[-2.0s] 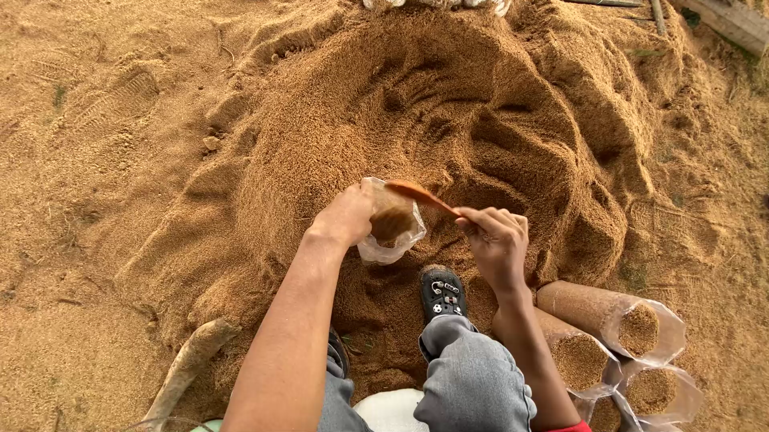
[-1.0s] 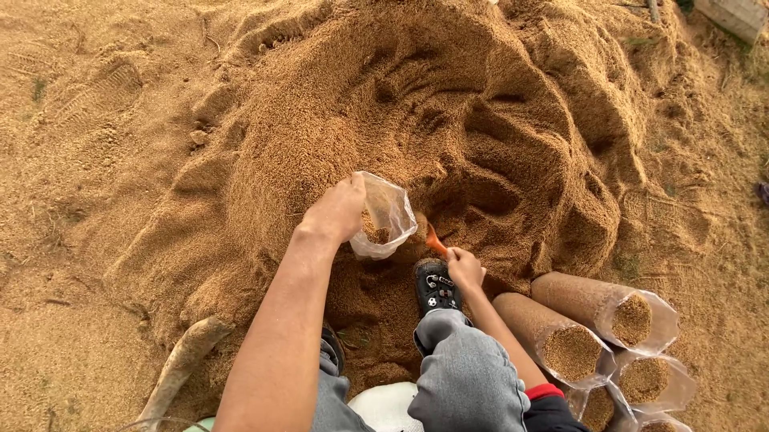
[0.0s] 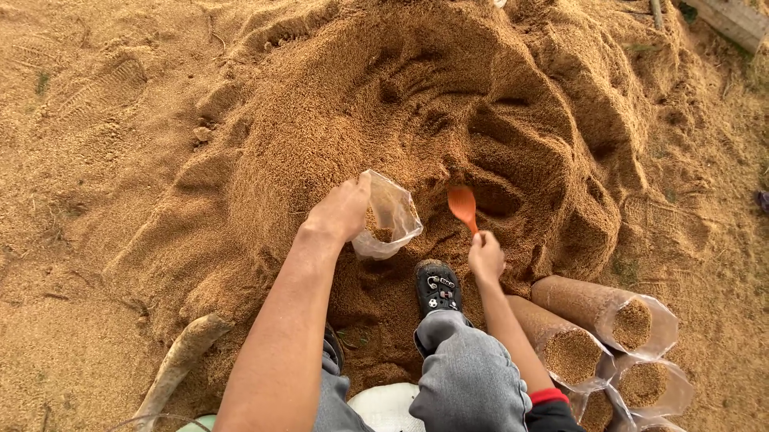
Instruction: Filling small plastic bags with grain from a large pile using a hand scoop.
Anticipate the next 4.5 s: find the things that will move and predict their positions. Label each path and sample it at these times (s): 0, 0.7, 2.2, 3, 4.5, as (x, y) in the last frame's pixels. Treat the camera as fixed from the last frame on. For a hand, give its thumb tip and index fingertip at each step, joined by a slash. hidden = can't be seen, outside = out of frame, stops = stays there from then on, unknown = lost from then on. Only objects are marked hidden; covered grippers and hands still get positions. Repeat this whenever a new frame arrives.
orange plastic scoop: (466, 212) (450, 201) (440, 223) (459, 204) (457, 173)
right hand: (475, 238)/(472, 238) (471, 207)/(470, 227) (456, 231)/(457, 243) (469, 238)/(466, 225) (481, 211)/(475, 199)

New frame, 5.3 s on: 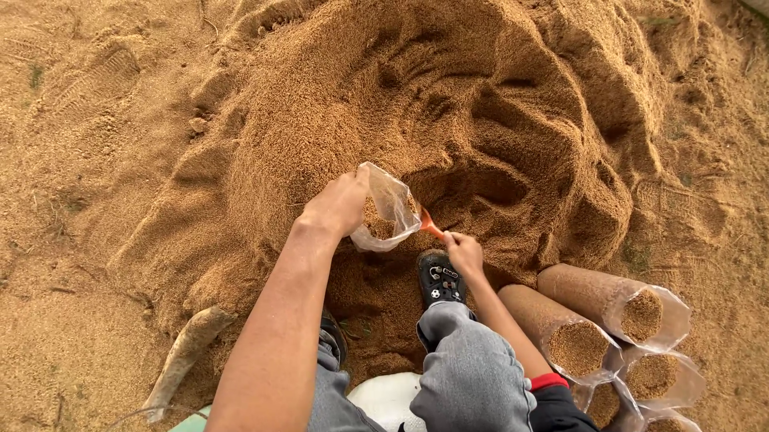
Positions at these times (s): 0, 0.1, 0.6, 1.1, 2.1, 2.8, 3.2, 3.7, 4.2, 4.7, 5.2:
orange plastic scoop: (427, 222) (431, 212) (431, 203) (518, 192) (406, 267) (441, 250) (419, 255) (429, 244) (425, 267) (432, 244) (402, 238)
clear plastic bag of grain: (384, 209) (385, 208) (389, 221) (417, 242) (380, 308) (381, 299) stops
left hand: (349, 208)/(363, 178) (350, 208)/(363, 178) (362, 207)/(370, 175) (372, 256)/(394, 200) (335, 298)/(335, 292) (352, 290)/(347, 269) (357, 257)/(346, 241) (352, 284)/(340, 285) (349, 278)/(343, 282) (350, 299)/(343, 305) (331, 291)/(328, 295)
right hand: (444, 237)/(439, 239) (451, 227)/(446, 233) (463, 216)/(469, 216) (577, 252)/(558, 244) (423, 305)/(423, 305) (443, 277)/(439, 274) (422, 271)/(420, 268) (438, 256)/(436, 272) (438, 295)/(441, 301) (437, 266)/(436, 264) (412, 248)/(413, 255)

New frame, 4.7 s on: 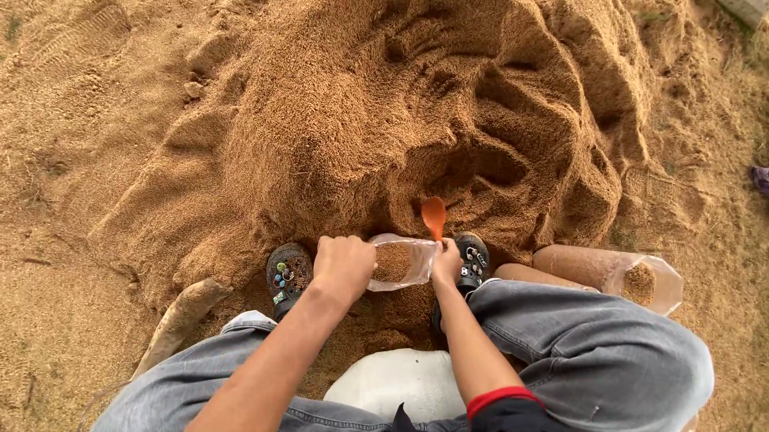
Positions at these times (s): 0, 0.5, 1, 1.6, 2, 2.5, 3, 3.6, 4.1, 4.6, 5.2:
orange plastic scoop: (435, 221) (410, 210) (441, 219) (440, 205) (431, 209) (407, 206) (432, 233) (437, 190) (416, 216) (428, 199) (432, 212)
left hand: (363, 264)/(355, 269) (343, 254)/(341, 258) (355, 253)/(347, 260) (349, 257)/(345, 261) (349, 255)/(348, 263) (350, 251)/(345, 258) (346, 247)/(342, 253) (345, 254)/(344, 259) (348, 255)/(350, 261) (351, 251)/(347, 256) (355, 257)/(343, 256)
right hand: (439, 243)/(438, 241) (421, 219)/(420, 227) (452, 225)/(458, 238) (453, 235)/(454, 220) (435, 231)/(435, 231) (419, 212)/(420, 225) (451, 240)/(454, 249) (444, 221)/(445, 207) (424, 232)/(421, 232) (441, 205)/(442, 222) (451, 238)/(451, 225)

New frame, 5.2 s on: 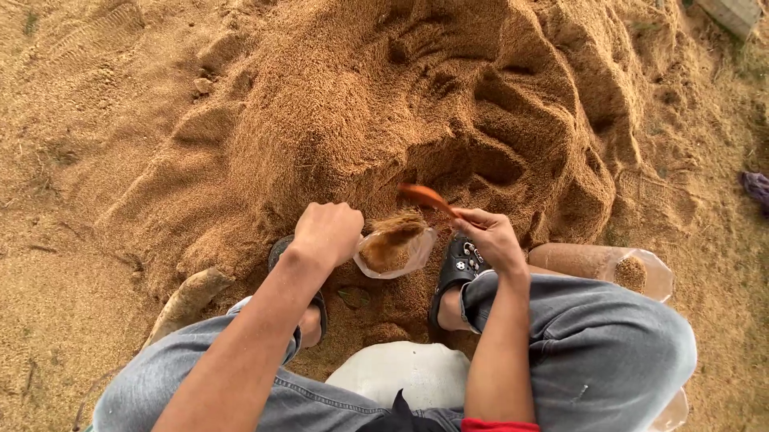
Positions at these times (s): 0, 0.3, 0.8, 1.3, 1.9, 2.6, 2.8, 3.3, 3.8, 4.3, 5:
orange plastic scoop: (431, 200) (430, 191) (398, 211) (434, 204) (441, 158) (437, 199) (406, 217) (440, 187) (433, 203) (419, 203) (431, 199)
right hand: (449, 225)/(449, 213) (437, 218)/(438, 204) (411, 226)/(409, 226) (451, 212)/(453, 223) (456, 190)/(454, 174) (445, 225)/(442, 220) (415, 237)/(415, 231) (457, 200)/(455, 215) (450, 223)/(447, 211) (426, 223)/(425, 222) (451, 208)/(452, 222)

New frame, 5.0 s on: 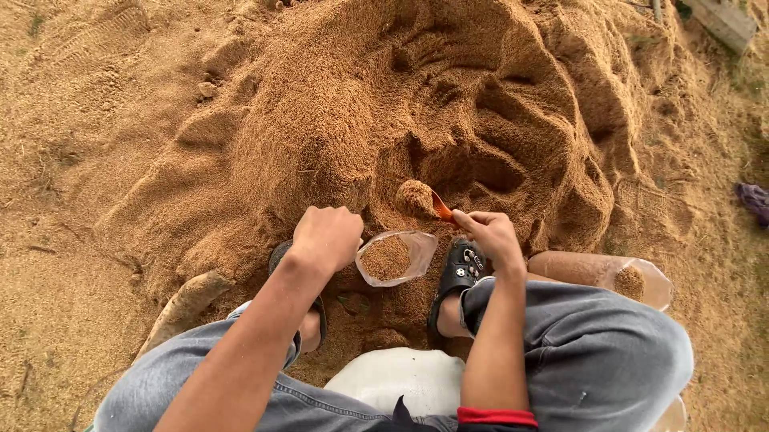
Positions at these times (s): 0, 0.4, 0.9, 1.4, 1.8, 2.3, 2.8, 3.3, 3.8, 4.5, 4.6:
orange plastic scoop: (433, 205) (424, 224) (418, 208) (412, 206) (426, 231) (439, 187) (395, 220) (430, 212) (447, 169) (424, 204) (409, 214)
right hand: (452, 215)/(453, 229) (444, 233)/(443, 224) (433, 231)/(429, 229) (427, 216)/(430, 223) (449, 234)/(451, 240) (450, 217)/(449, 209) (412, 232)/(412, 235) (453, 219)/(453, 232) (464, 203)/(460, 192) (436, 227)/(433, 226) (420, 232)/(418, 231)

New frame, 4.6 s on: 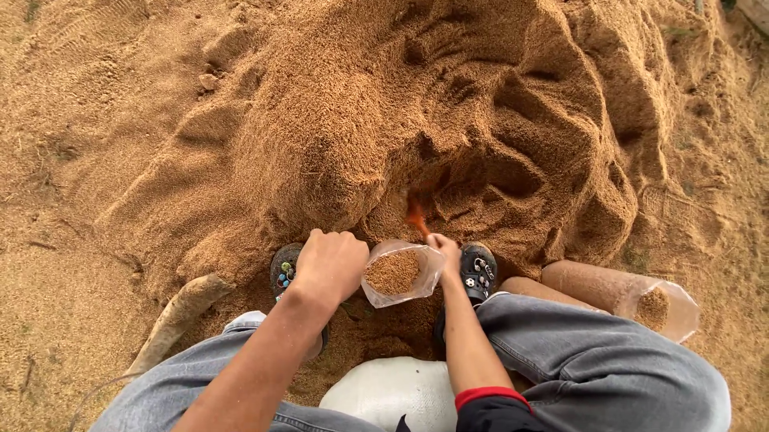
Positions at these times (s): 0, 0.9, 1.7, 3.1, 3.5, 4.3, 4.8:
orange plastic scoop: (417, 218) (431, 247) (401, 223) (452, 216) (440, 225) (522, 187) (537, 194)
clear plastic bag of grain: (400, 272) (400, 272) (400, 272) (419, 259) (413, 267) (450, 233) (464, 226)
left hand: (349, 264)/(350, 265) (344, 255)/(344, 258) (367, 295)/(339, 282) (396, 239)/(392, 245) (374, 269)/(367, 272) (413, 227)/(399, 231) (433, 238)/(443, 211)
right hand: (428, 237)/(426, 235) (460, 258)/(460, 249) (420, 241)/(416, 241) (446, 250)/(465, 251) (453, 262)/(453, 267) (491, 237)/(490, 235) (514, 226)/(510, 228)

